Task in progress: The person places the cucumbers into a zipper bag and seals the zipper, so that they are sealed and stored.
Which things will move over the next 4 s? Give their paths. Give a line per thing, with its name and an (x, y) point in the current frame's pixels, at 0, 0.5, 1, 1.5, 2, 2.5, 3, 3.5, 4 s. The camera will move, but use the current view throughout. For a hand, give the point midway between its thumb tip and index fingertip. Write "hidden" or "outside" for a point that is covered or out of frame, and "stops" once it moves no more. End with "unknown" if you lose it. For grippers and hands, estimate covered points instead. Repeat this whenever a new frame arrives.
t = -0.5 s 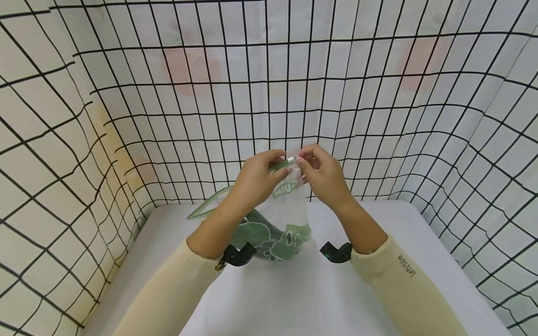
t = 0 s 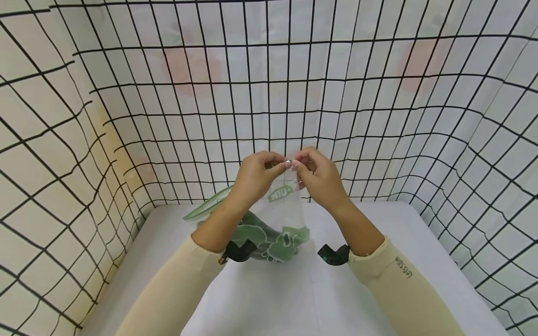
clear zipper bag with green print holding cucumbers: (266, 217) (265, 216) (267, 215) (269, 214) (273, 212) (276, 211) (278, 210) (280, 210) (283, 209)
left hand: (293, 164) (290, 165) (285, 167) (281, 169) (280, 171) (274, 173) (267, 174) (255, 175) (241, 176)
right hand: (296, 162) (297, 162) (303, 159) (309, 158) (317, 158) (324, 158) (331, 158) (337, 159) (342, 158)

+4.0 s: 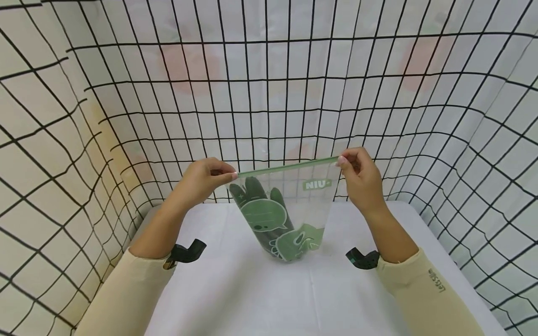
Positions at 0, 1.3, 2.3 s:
left hand: (240, 175) (240, 175) (247, 230)
right hand: (343, 157) (347, 155) (336, 208)

